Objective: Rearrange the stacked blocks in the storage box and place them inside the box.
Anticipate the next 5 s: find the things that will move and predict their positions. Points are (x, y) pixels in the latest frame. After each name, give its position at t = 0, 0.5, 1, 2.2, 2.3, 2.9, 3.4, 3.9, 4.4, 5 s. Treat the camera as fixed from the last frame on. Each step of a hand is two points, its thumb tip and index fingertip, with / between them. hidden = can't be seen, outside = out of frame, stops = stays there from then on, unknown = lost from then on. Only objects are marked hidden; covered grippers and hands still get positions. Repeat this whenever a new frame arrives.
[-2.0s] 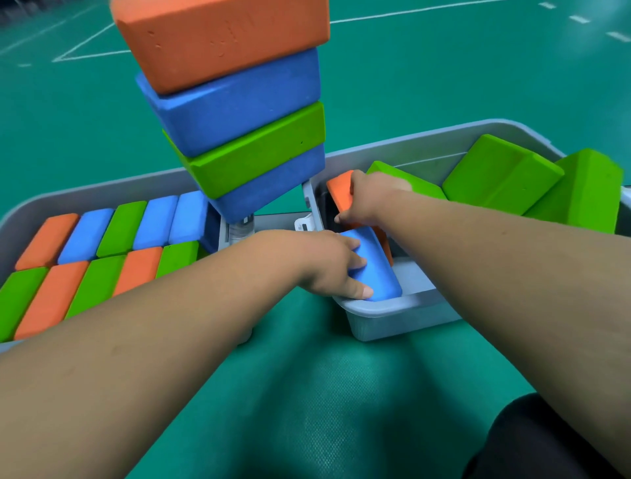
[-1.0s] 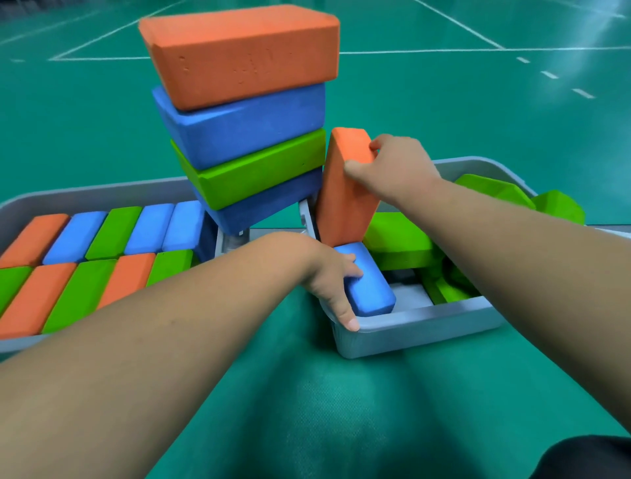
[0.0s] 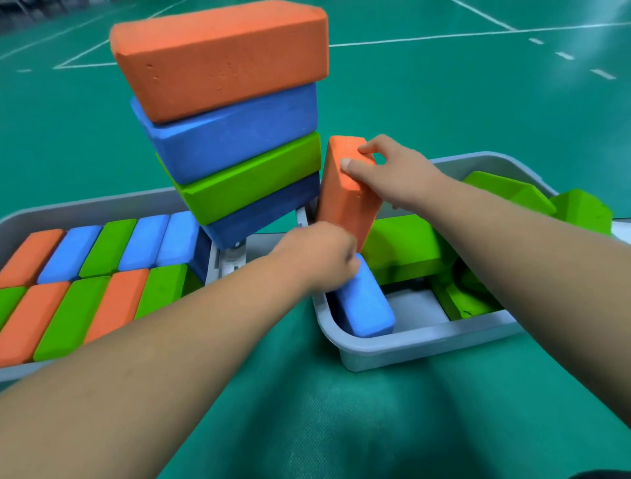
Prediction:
orange foam block: (347, 193) (360, 179) (359, 181) (345, 203) (345, 204) (342, 206) (341, 213) (336, 198) (338, 201) (342, 203)
blue foam block: (363, 299) (363, 299) (363, 299) (363, 299) (363, 299) (363, 299) (355, 262) (378, 311) (374, 304) (371, 301)
green foam block: (402, 249) (406, 245) (399, 244) (397, 260) (404, 269) (404, 269) (404, 269) (404, 269) (395, 264) (399, 256)
left hand: (357, 262)/(345, 259) (365, 220)/(371, 176) (364, 222)/(367, 180) (340, 236)/(342, 209) (348, 247)/(346, 207) (351, 287)/(318, 203) (389, 310)/(338, 252) (386, 286)/(349, 227) (372, 284)/(363, 207) (369, 287)/(363, 211)
right hand: (346, 162)/(360, 154) (422, 223)/(426, 231) (401, 264)/(412, 254) (398, 250)/(400, 256) (378, 204)/(382, 223) (351, 205)/(350, 184) (352, 205)/(347, 184) (352, 206)/(343, 192) (406, 242)/(418, 232) (398, 231)/(400, 212)

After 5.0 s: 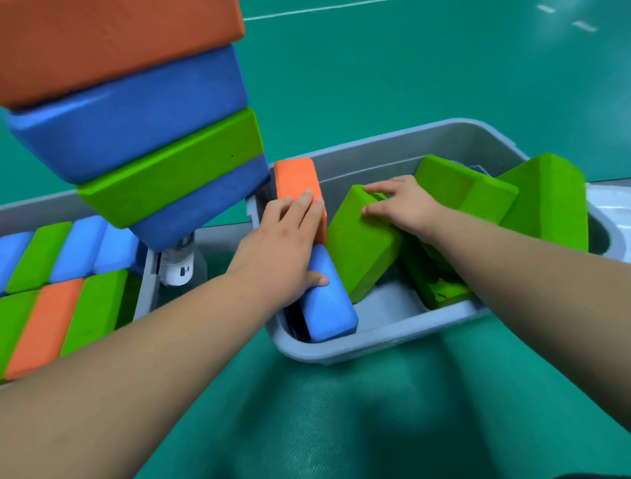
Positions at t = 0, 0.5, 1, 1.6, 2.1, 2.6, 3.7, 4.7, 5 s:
orange foam block: (299, 188) (300, 205) stops
green foam block: (363, 242) (374, 258) (369, 256) (373, 278) stops
green foam block: (547, 201) (547, 201) (547, 201) (547, 201) (547, 201) (547, 201) (435, 170) (377, 137) (354, 166)
left hand: (328, 281)/(316, 196) (336, 285)/(319, 215) (334, 319)/(316, 225) (327, 307)/(306, 213) (328, 304)/(307, 210) (325, 318)/(312, 234) (362, 298)/(371, 240) (358, 298)/(353, 241) (344, 300)/(331, 244)
right hand: (362, 215)/(364, 193) (347, 231)/(366, 205) (350, 254)/(368, 209) (356, 288)/(361, 217) (353, 285)/(358, 229) (362, 272)/(360, 229) (397, 220)/(397, 177) (385, 128)/(423, 76) (351, 156)/(378, 113)

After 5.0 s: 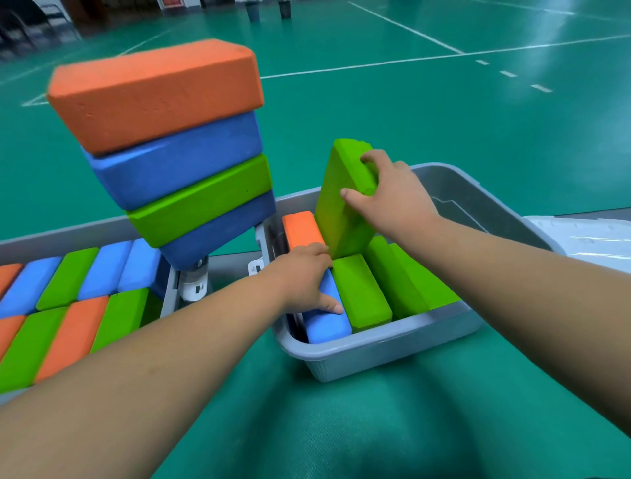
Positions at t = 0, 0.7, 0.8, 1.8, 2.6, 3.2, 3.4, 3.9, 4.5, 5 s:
green foam block: (393, 277) (393, 277) (393, 277) (389, 280) (386, 246) (399, 280) (412, 281) (410, 276) (408, 278) (404, 282)
green foam block: (346, 198) (330, 230) (332, 231) (337, 229) stops
green foam block: (429, 281) (429, 281) (429, 281) (429, 281) (429, 281) (429, 281) (429, 281) (443, 267) (441, 277) (452, 255)
left hand: (340, 310)/(328, 264) (337, 306)/(335, 244) (337, 306)/(341, 253) (333, 307)/(337, 256) (339, 306)/(341, 254) (360, 291)/(340, 264) (401, 274)/(376, 251) (397, 270)/(387, 245) (405, 266)/(390, 248) (399, 268)/(360, 250)
right hand: (344, 191)/(364, 159) (356, 239)/(338, 224) (371, 241)/(345, 229) (367, 268)/(382, 250) (384, 239)/(401, 206) (400, 259)/(396, 258) (404, 243)/(398, 253) (425, 245)/(424, 243) (403, 255)/(428, 246) (409, 242)/(437, 227)

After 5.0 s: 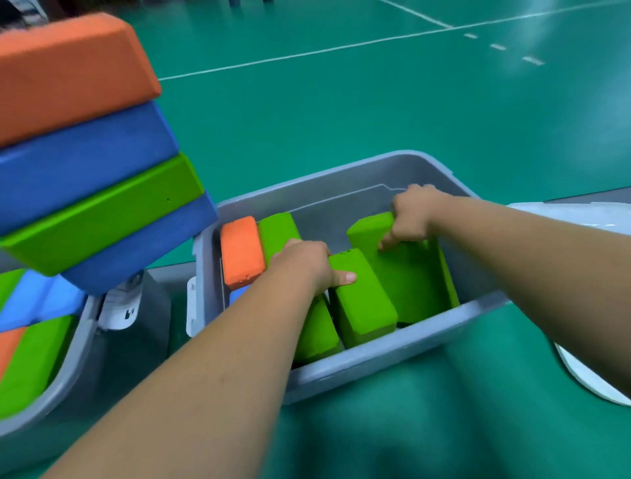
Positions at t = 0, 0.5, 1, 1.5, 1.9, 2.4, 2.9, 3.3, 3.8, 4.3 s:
green foam block: (409, 267) (342, 158) (315, 207) (320, 226) (328, 225) stops
orange foam block: (74, 77) (74, 77) (74, 77) (74, 77) (74, 77) (103, 99) (104, 92) (177, 62) (365, 146) (405, 220)
left hand: (359, 277)/(321, 255) (348, 277)/(281, 239) (338, 282)/(282, 243) (325, 298)/(294, 252) (239, 176)/(226, 187) (35, 89)/outside (0, 139)/outside (86, 120)/(53, 5) (325, 217)/(333, 149) (377, 310)/(370, 259)
right hand: (371, 246)/(405, 226) (346, 118)/(385, 131) (302, 207)/(330, 168) (323, 249)/(331, 214) (291, 177)/(303, 191) (131, 58)/(164, 74) (109, 67)/(130, 58) outside/(216, 42) (415, 95)/(424, 109) (411, 188)/(421, 150)

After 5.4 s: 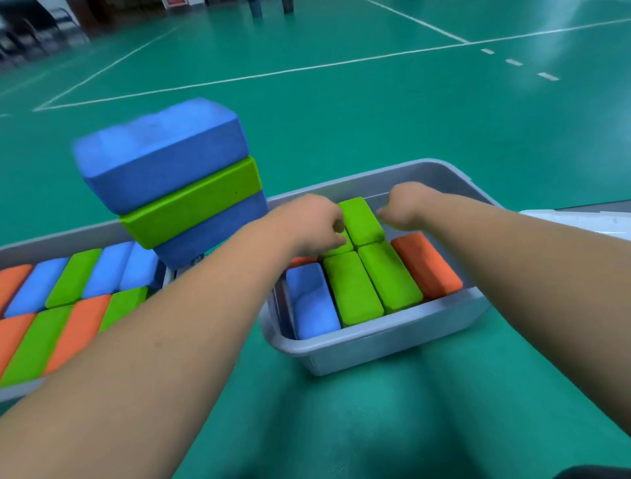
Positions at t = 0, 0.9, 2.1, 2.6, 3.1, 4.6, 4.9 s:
blue foam block: (163, 155) (196, 149) (338, 119) (419, 144) (393, 200) (388, 213) (388, 213)
green foam block: (194, 202) (194, 202) (194, 202) (194, 202) (194, 202) (153, 161) (205, 141)
left hand: (343, 237)/(338, 229) (176, 181)/(161, 148) (322, 175)/(322, 116) (362, 270)/(374, 236) (368, 282)/(376, 248) (208, 211)/(193, 155) (256, 200)/(241, 138)
right hand: (378, 210)/(396, 218) (234, 151)/(255, 125) (384, 99)/(396, 96) (444, 130)/(476, 96) (398, 210)/(403, 192) (245, 149)/(262, 157) (284, 125)/(312, 144)

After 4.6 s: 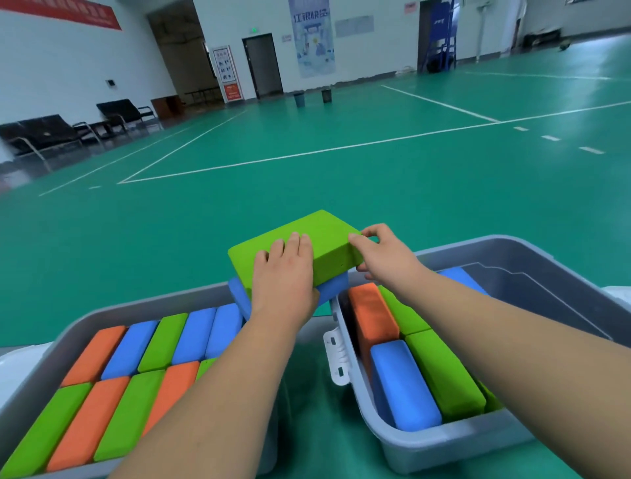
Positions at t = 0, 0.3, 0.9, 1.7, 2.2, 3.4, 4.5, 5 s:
green foam block: (298, 252) (344, 236) (490, 233) (617, 265) (588, 338) (568, 335) stops
blue foam block: (330, 288) (330, 288) (330, 288) (330, 288) (330, 288) (296, 287) (553, 237) (513, 279)
left hand: (308, 286)/(299, 237) (354, 279)/(345, 224) (472, 293)/(467, 226) (548, 375)/(526, 327) (526, 369)/(511, 329) (272, 327)/(279, 273) (505, 376)/(472, 319) (502, 376)/(470, 319)
right hand: (349, 233)/(358, 238) (388, 214)/(406, 228) (510, 215)/(517, 213) (609, 238)/(625, 207) (573, 337)/(600, 335) (358, 286)/(366, 282) (558, 233)/(586, 198) (521, 302)/(514, 273)

